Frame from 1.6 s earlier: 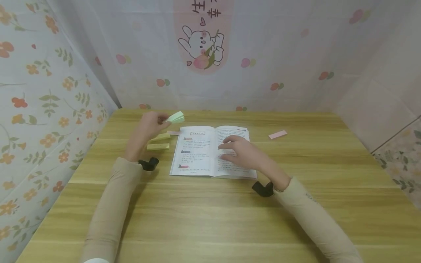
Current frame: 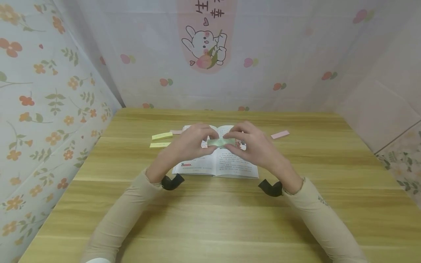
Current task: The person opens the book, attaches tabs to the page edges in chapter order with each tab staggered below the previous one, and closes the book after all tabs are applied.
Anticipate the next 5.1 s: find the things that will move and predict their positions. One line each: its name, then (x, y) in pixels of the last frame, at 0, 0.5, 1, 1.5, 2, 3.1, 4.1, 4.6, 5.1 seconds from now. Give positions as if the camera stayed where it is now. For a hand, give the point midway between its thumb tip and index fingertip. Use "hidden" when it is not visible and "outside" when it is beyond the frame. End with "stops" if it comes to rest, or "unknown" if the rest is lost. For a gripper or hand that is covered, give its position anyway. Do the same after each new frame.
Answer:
green sticky tab pad: (218, 142) (219, 142) (227, 137) (246, 142) (266, 147) (290, 146) stops
single green sticky tab: (224, 141) (227, 139) (246, 118) (267, 107) (276, 105) (284, 104) (266, 116) (258, 128) (260, 138)
left hand: (218, 144) (218, 142) (224, 139) (243, 142) (261, 149) (283, 147) (260, 144) (245, 145) (247, 151)
right hand: (228, 144) (231, 141) (257, 120) (277, 110) (286, 108) (294, 107) (276, 118) (266, 129) (265, 138)

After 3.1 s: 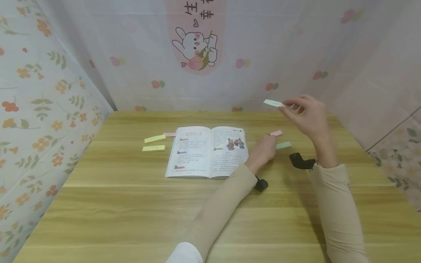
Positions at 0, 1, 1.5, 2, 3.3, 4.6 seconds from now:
single green sticky tab: (275, 104) (258, 117) (251, 129) (253, 138) (249, 144) (246, 142)
left hand: (276, 146) (253, 144) (239, 146) (241, 152) (243, 152) (238, 150)
right hand: (285, 107) (268, 118) (259, 129) (258, 138) (248, 145) (242, 142)

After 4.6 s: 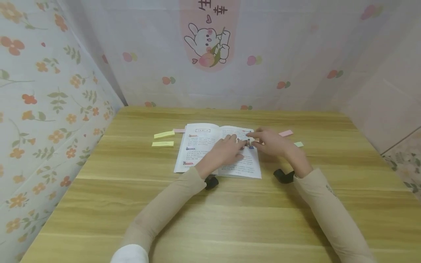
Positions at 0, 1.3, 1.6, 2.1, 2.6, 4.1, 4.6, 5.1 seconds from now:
single green sticky tab: (257, 141) (260, 143) (260, 143) (257, 146) (256, 148) (241, 107) (218, 108) (198, 109)
left hand: (247, 149) (208, 164) (207, 164) (207, 164) (207, 164) (210, 145) (218, 131) (212, 137)
right hand: (252, 141) (252, 169) (250, 170) (247, 170) (243, 168) (236, 148) (219, 149) (214, 154)

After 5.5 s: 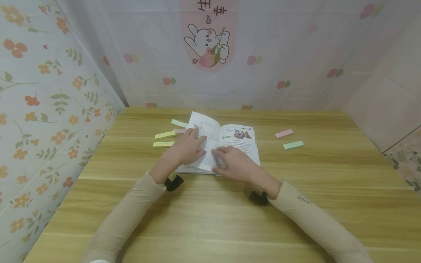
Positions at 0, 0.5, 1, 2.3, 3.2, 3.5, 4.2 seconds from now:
single green sticky tab: (181, 123) (177, 137) stops
right hand: (214, 161) (216, 164) (217, 144) (215, 148) (216, 173) stops

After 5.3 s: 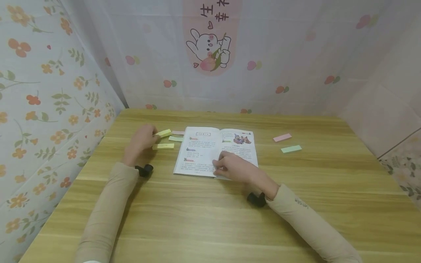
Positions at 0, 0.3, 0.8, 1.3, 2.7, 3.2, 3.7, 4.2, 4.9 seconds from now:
yellow sticky tab pad: (162, 134) (162, 127) (182, 122) (210, 134) (217, 149) (216, 143) (227, 139) (247, 142) (276, 150)
single yellow sticky tab: hidden hidden hidden hidden (222, 148) (233, 137) (248, 125) (274, 121) (297, 114)
left hand: (159, 137) (159, 130) (178, 124) (205, 137) (215, 149) (213, 146) (223, 142) (242, 144) (270, 151)
right hand: (217, 174) (220, 166) (230, 149) (229, 139) (223, 150) (235, 138) (256, 126) (282, 122) (308, 116)

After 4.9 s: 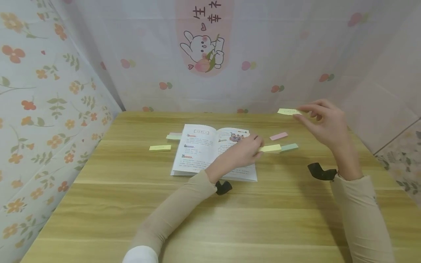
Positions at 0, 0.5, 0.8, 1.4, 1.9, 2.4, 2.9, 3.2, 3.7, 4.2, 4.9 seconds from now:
yellow sticky tab pad: (270, 148) (286, 153) (290, 155) (297, 163) (294, 163) stops
single yellow sticky tab: (290, 112) (297, 110) (299, 110) (300, 110) (294, 113) (272, 125) (261, 140) (258, 147) (257, 152) (257, 154) (256, 155)
left hand: (265, 150) (280, 155) (283, 157) (291, 164) (292, 162) (280, 160) (256, 158) (244, 157) (244, 162) (247, 161) (248, 161)
right hand: (301, 114) (308, 111) (310, 111) (312, 111) (305, 114) (281, 126) (268, 141) (265, 147) (263, 152) (262, 154) (254, 159)

